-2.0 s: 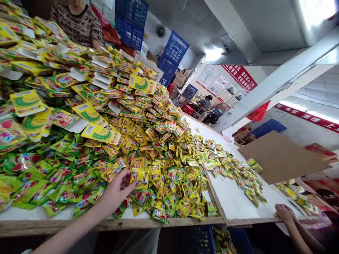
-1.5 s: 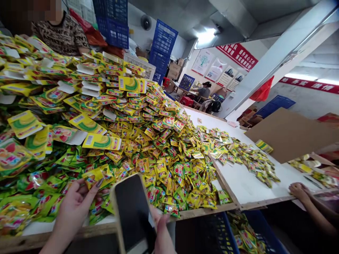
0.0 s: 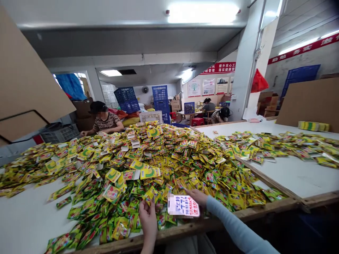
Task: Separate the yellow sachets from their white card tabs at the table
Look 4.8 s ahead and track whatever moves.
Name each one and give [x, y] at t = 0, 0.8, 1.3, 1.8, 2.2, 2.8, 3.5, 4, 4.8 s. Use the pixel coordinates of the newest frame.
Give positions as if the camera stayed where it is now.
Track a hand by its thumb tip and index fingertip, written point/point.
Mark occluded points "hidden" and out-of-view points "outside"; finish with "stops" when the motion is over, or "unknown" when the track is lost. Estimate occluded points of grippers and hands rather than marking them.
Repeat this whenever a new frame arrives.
phone in cartoon case: [183, 205] [196, 184] [188, 165] [163, 163] stops
yellow sachets: [150, 195] [202, 175] [198, 178] [196, 177] [194, 177] [185, 185] hidden hidden hidden
small yellow card box: [150, 173] [150, 173] [150, 173] [150, 173] [151, 168] [182, 202] [189, 218] hidden hidden
left hand: [153, 199]/[149, 200] [184, 219]/[187, 192] [178, 190]/[182, 190] [145, 190]/[147, 187] [154, 168]/[156, 162] [192, 203]/[190, 193] [199, 222]/[197, 214] [163, 192]/[159, 189] [167, 178]/[165, 178]
right hand: [184, 185]/[185, 195] [204, 175]/[200, 175] [200, 176]/[198, 178] unknown

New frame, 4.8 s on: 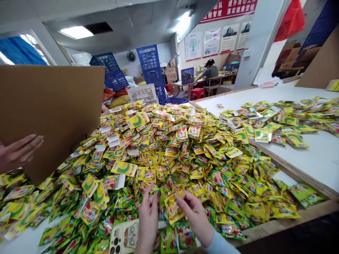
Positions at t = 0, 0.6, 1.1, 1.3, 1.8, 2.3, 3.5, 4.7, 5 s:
yellow sachets: [174, 206] [183, 198] [193, 198] [189, 206] [196, 194] [185, 202] hidden hidden hidden
small yellow card box: [124, 168] [124, 168] [126, 160] [150, 194] [162, 205] [179, 220] [209, 219] hidden hidden
yellow sachets: hidden hidden hidden hidden hidden hidden hidden [188, 203] [179, 219]
left hand: [157, 195]/[156, 189] [151, 186]/[155, 179] [130, 170]/[136, 161] [144, 182]/[150, 170] [174, 202]/[170, 194] [195, 235]/[186, 216] [195, 241]/[190, 200] [173, 204]/[173, 200] [168, 217]/[167, 211]
right hand: [178, 193]/[179, 202] [180, 200]/[179, 199] [190, 201]/[188, 195] [190, 210]/[188, 201] [194, 200]/[194, 192] [188, 209]/[185, 203] [224, 211]/[224, 222] [193, 191]/[190, 191] [181, 208]/[177, 205]

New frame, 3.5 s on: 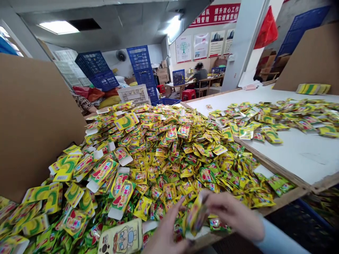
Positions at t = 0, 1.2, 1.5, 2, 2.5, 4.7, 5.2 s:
yellow sachets: hidden [178, 201] [169, 217] [177, 199] [173, 206] hidden hidden
small yellow card box: [121, 200] [121, 200] [121, 200] [121, 200] [121, 200] [170, 246] [257, 140]
left hand: [184, 237]/[179, 198] [163, 204]/[164, 200] [158, 217]/[159, 211] [146, 212]/[142, 199] [142, 206]/[143, 199] outside/[186, 222] [145, 203]/[147, 201]
right hand: [209, 205]/[209, 215] [182, 189]/[180, 189] [171, 207]/[167, 204] [172, 203]/[172, 203] [169, 210]/[170, 208] outside [166, 208]/[172, 202]

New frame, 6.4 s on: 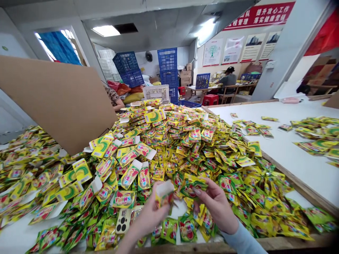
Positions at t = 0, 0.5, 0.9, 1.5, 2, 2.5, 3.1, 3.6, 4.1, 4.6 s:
green and yellow sachets: [194, 185] [182, 219] hidden hidden hidden hidden hidden hidden hidden hidden
small yellow card box: [164, 194] [177, 229] [187, 240] [263, 156] hidden hidden hidden hidden hidden hidden
green and yellow sachets: hidden hidden hidden hidden hidden hidden [187, 195] [178, 205] [187, 202] [178, 195]
small yellow card box: [130, 174] [130, 174] [130, 174] [130, 174] [130, 174] [130, 174] [130, 174] [130, 174] [130, 171] [172, 214]
left hand: [167, 202]/[165, 190] [186, 244]/[190, 225] outside/[194, 217] [158, 194]/[162, 185] [167, 206]/[173, 201] [189, 200]/[194, 203] [184, 204]/[178, 185] [179, 212]/[171, 189] [134, 173]/[129, 169] [189, 224]/[182, 207]
right hand: [194, 192]/[192, 187] [191, 221]/[181, 226] [190, 246]/outside [265, 160]/[265, 159] unknown

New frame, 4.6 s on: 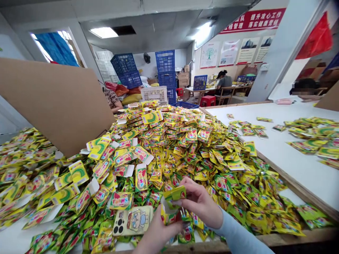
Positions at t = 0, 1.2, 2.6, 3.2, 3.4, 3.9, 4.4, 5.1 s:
small yellow card box: [169, 212] [259, 166] hidden hidden hidden hidden hidden hidden
green and yellow sachets: hidden hidden [189, 204] [187, 192] [176, 199] [185, 229] hidden hidden
small yellow card box: [141, 177] [141, 177] [141, 173] [171, 209] [174, 219] [179, 237] [282, 142] [282, 142]
left hand: [185, 222]/[179, 206] [173, 186]/[176, 183] [145, 173]/[135, 169] [182, 221]/[176, 205] [191, 244]/[183, 217] outside/[194, 221] [168, 191]/[168, 187] [169, 200]/[169, 193]
right hand: [179, 200]/[180, 200] [245, 173]/[246, 163] [188, 202]/[186, 198] [188, 195]/[188, 188] [180, 206]/[177, 205] [192, 235]/[188, 246] unknown

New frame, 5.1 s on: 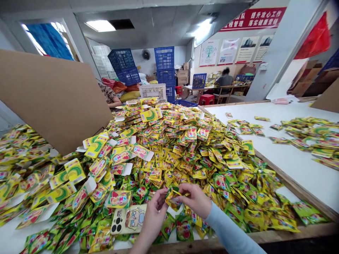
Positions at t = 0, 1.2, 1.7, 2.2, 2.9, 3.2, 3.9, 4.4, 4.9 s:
green and yellow sachets: [174, 197] [193, 189] [178, 199] [185, 212] hidden hidden hidden hidden hidden
small yellow card box: [118, 199] [142, 187] [172, 214] [179, 226] [229, 188] hidden hidden hidden hidden
left hand: [168, 199]/[168, 191] [150, 186]/[125, 181] [185, 224]/[180, 210] unknown
right hand: [175, 197]/[180, 199] [190, 193]/[186, 190] [182, 199]/[178, 195] [192, 230]/[179, 228] [247, 195]/[244, 196] [213, 176]/[215, 170] [244, 185]/[239, 186] [202, 185]/[201, 188] [206, 193]/[206, 201]

